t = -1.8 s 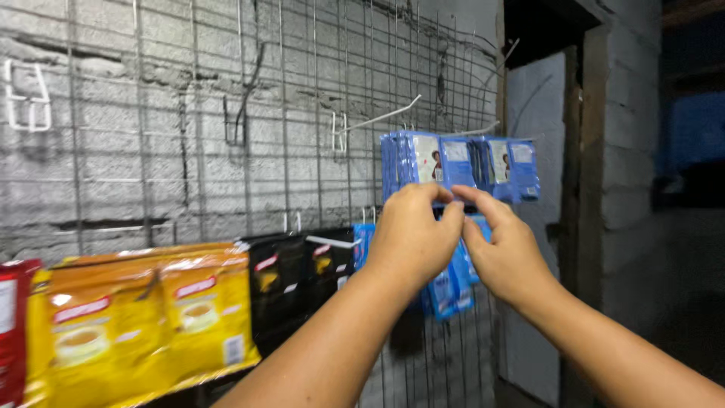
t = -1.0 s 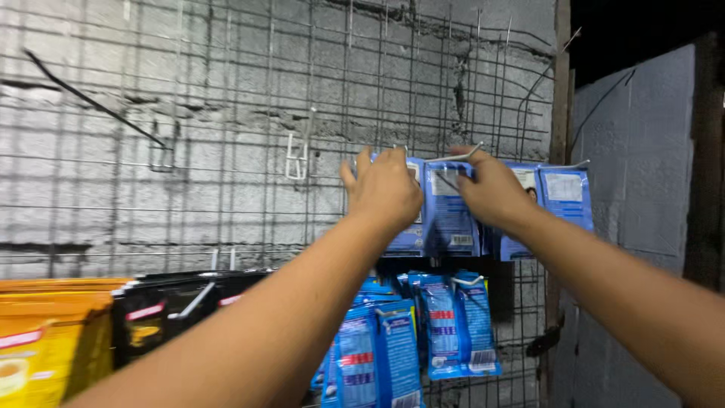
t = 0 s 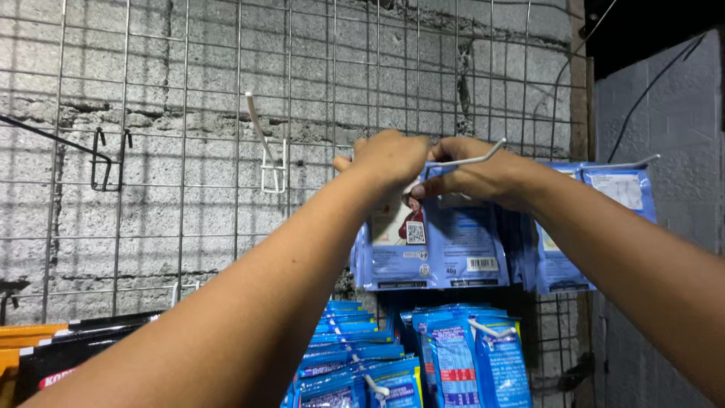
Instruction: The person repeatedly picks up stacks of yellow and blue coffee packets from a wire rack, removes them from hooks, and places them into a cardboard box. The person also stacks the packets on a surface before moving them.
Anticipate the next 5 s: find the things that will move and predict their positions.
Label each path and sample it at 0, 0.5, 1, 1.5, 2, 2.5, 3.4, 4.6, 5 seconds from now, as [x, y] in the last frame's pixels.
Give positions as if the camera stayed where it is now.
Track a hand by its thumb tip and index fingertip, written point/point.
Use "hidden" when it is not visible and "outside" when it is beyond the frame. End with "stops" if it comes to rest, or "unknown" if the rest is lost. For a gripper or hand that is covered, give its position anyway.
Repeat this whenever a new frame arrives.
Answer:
stack of light blue coffee packets: [433, 230] [432, 229] [441, 233] [459, 240] [475, 251] [497, 243] [469, 242] outside hidden
left hand: [422, 148]/[416, 154] [405, 152]/[398, 155] [408, 110]/[406, 166] [401, 117]/[405, 177] [419, 160]/[414, 178] [401, 183]/[378, 177] [367, 131]/[391, 167] unknown
right hand: [415, 196]/[421, 177] [428, 176]/[415, 170] [430, 172]/[418, 175] [449, 171]/[438, 178] [466, 161]/[448, 172] [486, 148]/[464, 155] [491, 157]/[466, 153] [166, 208]/[137, 198] unknown

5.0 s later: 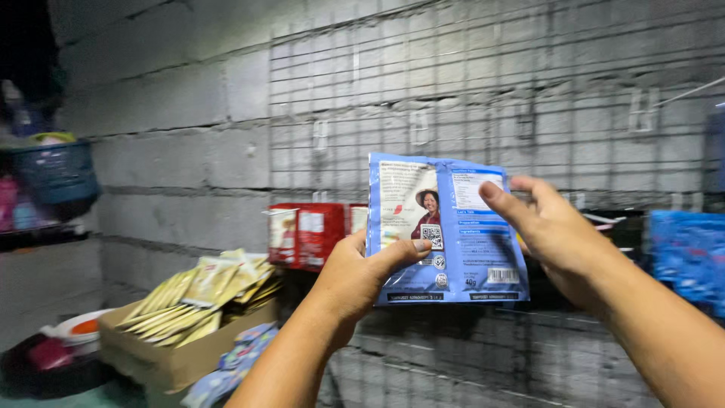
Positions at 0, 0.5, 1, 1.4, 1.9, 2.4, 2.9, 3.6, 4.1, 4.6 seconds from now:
stack of light blue coffee packets: [445, 230] [262, 284] [227, 297] [222, 288] [187, 275] [180, 274] [211, 264] [217, 257] [203, 263] [196, 263]
bunch of pale yellow Kopiko packets: [213, 281] [213, 281] [213, 281] [213, 281] [202, 283] [192, 285] [183, 286] [185, 285] [194, 273] [192, 269]
left hand: [420, 249]/[420, 244] [228, 296]/[240, 296] [203, 300]/[210, 304] [199, 287]/[205, 291] [165, 269]/[170, 270] [159, 261]/[168, 269] [162, 280]/[165, 287] [196, 293]/[186, 275] [183, 275]/[184, 277] [184, 266]/[186, 265]
right hand: [489, 192]/[496, 191] [283, 268]/[284, 279] [239, 281]/[243, 291] [236, 272]/[238, 286] [196, 270]/[203, 276] [190, 269]/[200, 272] [212, 258]/[219, 262] [217, 252]/[225, 255] [201, 258]/[212, 259] [195, 258]/[205, 260]

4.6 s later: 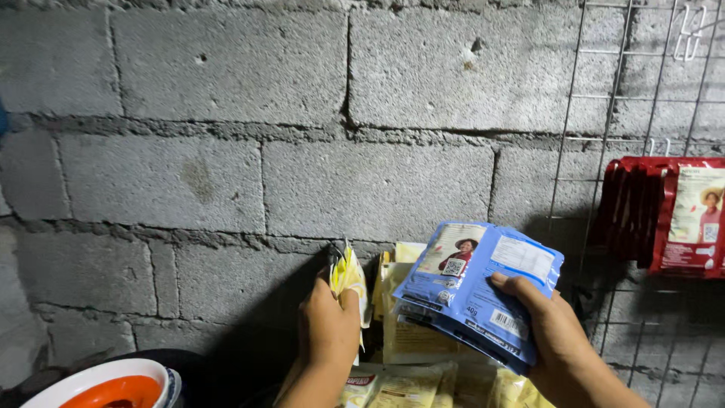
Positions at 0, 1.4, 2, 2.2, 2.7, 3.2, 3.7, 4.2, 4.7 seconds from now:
stack of light blue coffee packets: [478, 289] [458, 300] [462, 297] [468, 296] [494, 300] [500, 303] [503, 307] [485, 308] [484, 309]
bunch of pale yellow Kopiko packets: [348, 289] [350, 309] [332, 319] [332, 319] [332, 319] [332, 319] [332, 319] [332, 319] hidden
bunch of pale yellow Kopiko packets: [391, 388] [391, 388] [391, 388] [391, 388] [362, 394] [362, 395] [382, 346] [348, 212] [353, 260]
left hand: [348, 289]/[336, 284] [354, 328]/[319, 275] outside/[383, 372] outside/[389, 384] [429, 407]/[419, 365] [434, 387]/[433, 378] [349, 324]/[360, 285] [323, 225]/[305, 191] [357, 298]/[333, 290]
right hand: [500, 280]/[490, 277] [477, 299]/[472, 296] [482, 290]/[471, 290] [492, 287]/[481, 288] [515, 300]/[507, 301] [520, 300]/[514, 301] [515, 301]/[511, 299] [504, 307]/[501, 303] [503, 307]/[497, 308]

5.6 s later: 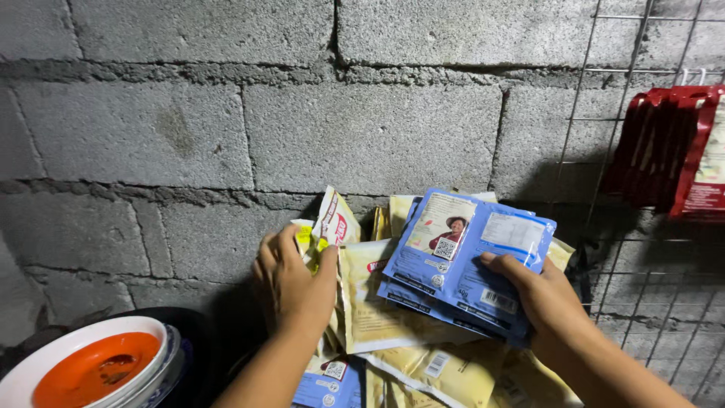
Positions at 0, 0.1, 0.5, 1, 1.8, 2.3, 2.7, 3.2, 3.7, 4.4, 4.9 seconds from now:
stack of light blue coffee packets: [468, 261] [466, 260] [459, 260] [455, 262] [465, 269] [460, 272] [449, 299] [431, 331] [411, 347] [414, 372] [414, 372]
bunch of pale yellow Kopiko packets: [324, 249] [327, 251] [306, 261] stops
small bunch of folded blue coffee packets: [328, 383] [328, 383] [328, 383] [351, 387] [333, 361] [277, 279] [371, 302] [380, 352] [366, 356] [376, 374] [376, 374]
left hand: [333, 247]/[298, 223] [339, 269]/[317, 266] outside/[323, 350] outside/[328, 367] [312, 345]/[306, 338] [258, 268]/[249, 274] [334, 350]/[326, 286] [379, 347]/[325, 280] [386, 330]/[312, 274] [422, 318]/[352, 254] [672, 376]/[589, 280]
right hand: [490, 257]/[484, 254] [485, 258]/[480, 254] [479, 257]/[473, 252] [481, 257]/[471, 256] [488, 258]/[481, 259] [481, 265]/[479, 258] [464, 289]/[456, 284] [435, 318]/[440, 292] [412, 323]/[415, 304] [487, 303]/[470, 307] [650, 335]/[612, 321]

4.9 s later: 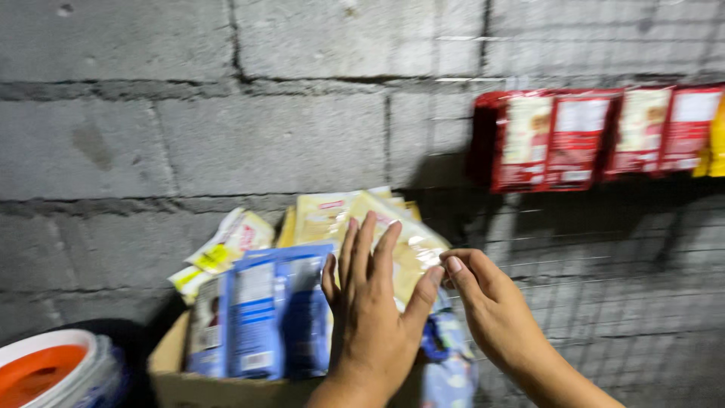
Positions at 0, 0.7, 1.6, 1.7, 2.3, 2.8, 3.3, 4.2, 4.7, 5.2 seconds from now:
left hand: [437, 277]/[395, 225] outside outside outside outside outside outside outside outside outside
right hand: [453, 264]/[441, 262] outside outside outside outside outside outside outside outside outside

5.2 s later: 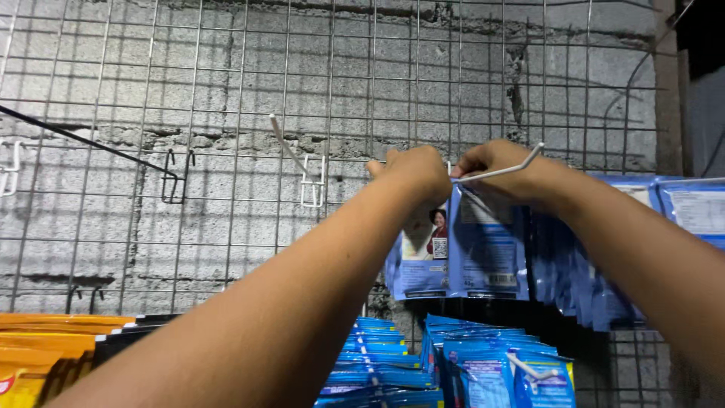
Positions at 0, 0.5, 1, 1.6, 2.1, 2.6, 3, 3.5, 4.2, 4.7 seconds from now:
stack of light blue coffee packets: [457, 240] [458, 238] [461, 233] [475, 236] [481, 241] [480, 254] [474, 252] [484, 248] [494, 252] [510, 243]
left hand: [447, 188]/[430, 176] [432, 193]/[421, 188] [456, 183]/[440, 175] [475, 170]/[454, 166] [464, 156]/[451, 153] [451, 164]/[443, 176] [412, 168]/[425, 175] [458, 178]/[506, 195] [456, 162]/[507, 191] [446, 155]/[500, 190]
right hand: [455, 185]/[457, 187] [458, 179]/[461, 190] [457, 171]/[475, 175] [458, 167]/[479, 173] [466, 151]/[486, 157] [472, 134]/[480, 162] [482, 187]/[463, 181] [482, 180]/[461, 177] [506, 171]/[478, 170] [530, 144]/[500, 145]

